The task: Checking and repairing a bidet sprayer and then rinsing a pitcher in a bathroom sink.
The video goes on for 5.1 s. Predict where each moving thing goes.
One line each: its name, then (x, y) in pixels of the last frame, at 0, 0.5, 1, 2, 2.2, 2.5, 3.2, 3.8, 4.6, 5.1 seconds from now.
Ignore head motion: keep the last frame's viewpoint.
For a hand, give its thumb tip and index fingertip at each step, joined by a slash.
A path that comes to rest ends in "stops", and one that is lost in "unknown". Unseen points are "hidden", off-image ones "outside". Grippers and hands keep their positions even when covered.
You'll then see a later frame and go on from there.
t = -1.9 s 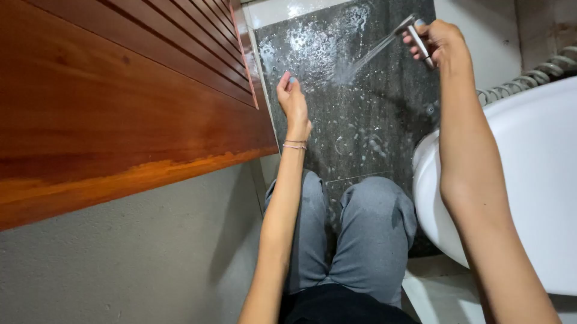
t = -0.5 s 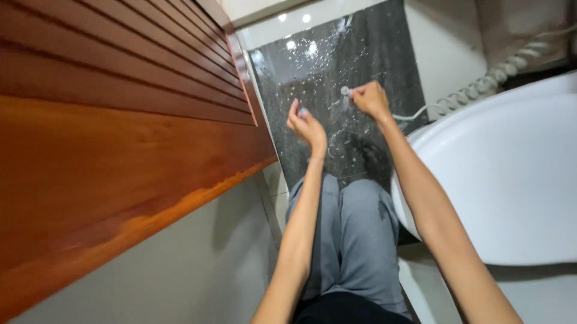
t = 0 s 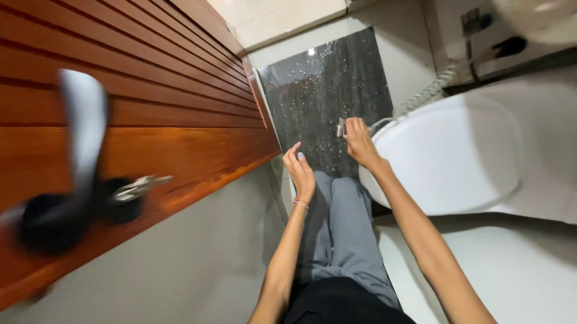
chrome bidet sprayer with coiled hose: (343, 129) (384, 155) (411, 130) (448, 61) (475, 36) (458, 30) outside (337, 15) (345, 82) (366, 58)
left hand: (301, 154)/(298, 143) (296, 155)/(294, 139) (287, 86)/(283, 75) (417, 41)/(436, 39) (403, 33)/(419, 42) (420, 21)/(487, 20) outside (338, 0)/(350, 18) (346, 75)/(348, 83) (367, 53)/(367, 58)
right hand: (347, 135)/(345, 124) (381, 164)/(385, 139) (405, 143)/(405, 118) (438, 59)/(453, 51) (467, 35)/(499, 22) (460, 3)/(485, 7) outside outside/(349, 9) (345, 81)/(346, 81) (348, 68)/(354, 73)

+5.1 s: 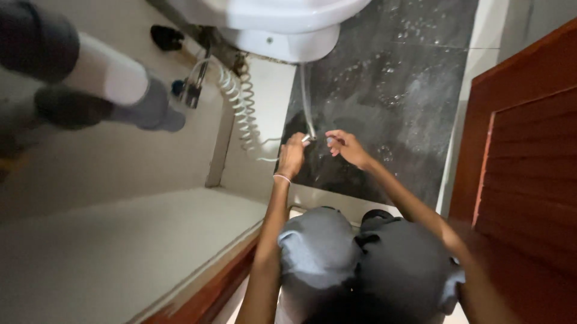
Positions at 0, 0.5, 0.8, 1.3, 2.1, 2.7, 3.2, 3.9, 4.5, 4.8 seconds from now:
chrome bidet sprayer with coiled hose: (307, 140) (281, 147) (297, 169) (310, 189) (335, 192) (369, 199) (375, 185) (382, 158) (402, 188) (398, 165)
left hand: (303, 144)/(306, 139) (277, 154)/(277, 147) (291, 169)/(293, 168) (306, 186)/(307, 185) (334, 191)/(336, 186) (369, 201)/(371, 193) (369, 186)/(375, 179) (376, 157)/(379, 153) (399, 189)/(397, 183) (395, 168)/(394, 163)
right hand: (331, 141)/(326, 135) (326, 148)/(323, 141) (347, 137)/(344, 130) (373, 131)/(371, 126) (421, 116)/(416, 112) (462, 112)/(456, 105) (461, 109)/(452, 106) (421, 146)/(421, 141) (430, 149)/(449, 142) (427, 148)/(445, 138)

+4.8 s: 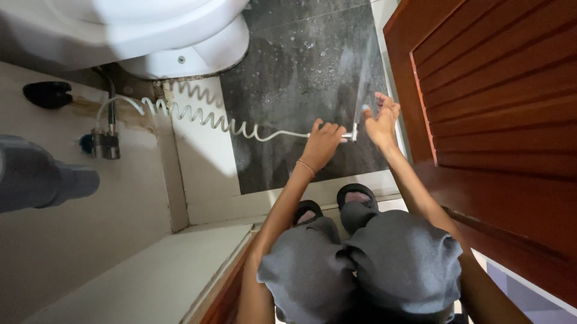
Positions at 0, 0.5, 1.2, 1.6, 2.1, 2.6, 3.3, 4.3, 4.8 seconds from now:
chrome bidet sprayer with coiled hose: (346, 136) (352, 158) (313, 150) (336, 152) (336, 155) (270, 169) (237, 160) (269, 134) (259, 96)
left hand: (345, 140)/(342, 135) (350, 159)/(347, 154) (307, 151)/(308, 148) (331, 154)/(331, 149) (331, 157)/(329, 151) (263, 171)/(266, 168) (233, 164)/(231, 160) (259, 138)/(264, 134) (256, 102)/(256, 97)
right hand: (366, 109)/(378, 94) (370, 108)/(381, 93) (370, 112)/(380, 98) (369, 112)/(377, 100) (369, 113)/(376, 101) (344, 121)/(348, 108) (332, 119)/(335, 105) (334, 117)/(338, 102) (330, 97)/(335, 83)

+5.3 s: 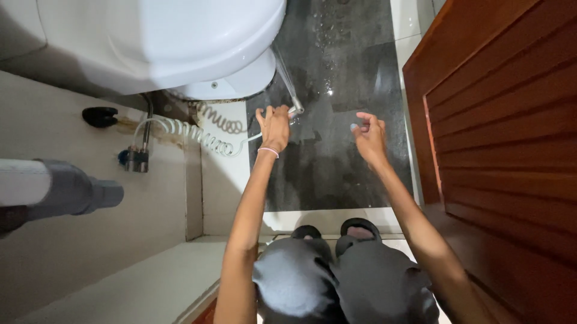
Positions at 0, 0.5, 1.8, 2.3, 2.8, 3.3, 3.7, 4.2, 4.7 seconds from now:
chrome bidet sprayer with coiled hose: (291, 112) (304, 136) (284, 113) (281, 106) (281, 114) (284, 107) (288, 113) (290, 131) (288, 147)
left hand: (285, 119)/(288, 114) (301, 137)/(299, 133) (272, 118)/(276, 113) (273, 113)/(277, 109) (277, 124)/(281, 117) (282, 113)/(284, 108) (281, 123)/(287, 116) (286, 133)/(286, 131) (279, 146)/(283, 143)
right hand: (354, 126)/(358, 114) (362, 125)/(366, 114) (295, 108)/(289, 118) (287, 101)/(281, 105) (287, 108)/(282, 112) (290, 102)/(285, 104) (293, 112)/(290, 111) (296, 131)/(294, 130) (293, 146)/(291, 145)

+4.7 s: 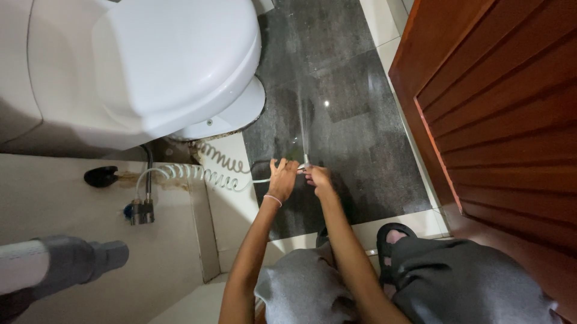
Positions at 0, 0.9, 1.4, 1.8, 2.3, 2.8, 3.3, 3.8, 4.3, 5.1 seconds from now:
chrome bidet sprayer with coiled hose: (302, 168) (358, 145) (366, 121) (323, 121) (301, 137) (289, 154) (292, 154) (296, 152) (312, 134) (341, 96)
left hand: (294, 170)/(297, 166) (347, 149)/(352, 141) (357, 124)/(359, 121) (315, 126)/(319, 121) (297, 142)/(297, 137) (285, 161)/(287, 154) (287, 160)/(290, 154) (290, 159)/(294, 152) (303, 142)/(309, 136) (331, 106)/(336, 99)
right hand: (307, 166)/(305, 166) (365, 142)/(358, 142) (375, 123)/(369, 121) (332, 121)/(329, 119) (308, 136)/(305, 136) (295, 153)/(293, 152) (298, 153)/(297, 152) (302, 150)/(300, 149) (318, 134)/(316, 133) (348, 100)/(342, 96)

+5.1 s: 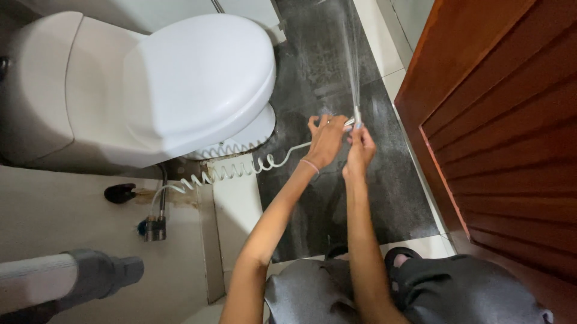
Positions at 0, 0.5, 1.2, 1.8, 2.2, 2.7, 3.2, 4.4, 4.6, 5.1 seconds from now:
chrome bidet sprayer with coiled hose: (351, 122) (350, 102) (347, 98) (352, 109) (342, 117) (342, 124) (322, 128) (328, 127) (328, 129) (323, 135)
left hand: (341, 131)/(346, 125) (338, 113)/(347, 100) (340, 106)/(344, 95) (343, 118)/(348, 107) (336, 123)/(339, 114) (336, 131)/(338, 121) (318, 134)/(320, 128) (324, 134)/(324, 126) (324, 135)/(325, 127) (319, 142)/(319, 135)
right hand: (357, 126)/(351, 122) (358, 104)/(350, 100) (355, 101)/(349, 96) (359, 113)/(353, 107) (349, 121)/(345, 115) (349, 129)/(345, 123) (330, 131)/(328, 126) (335, 131)/(331, 128) (336, 132)/(333, 128) (330, 138)/(326, 135)

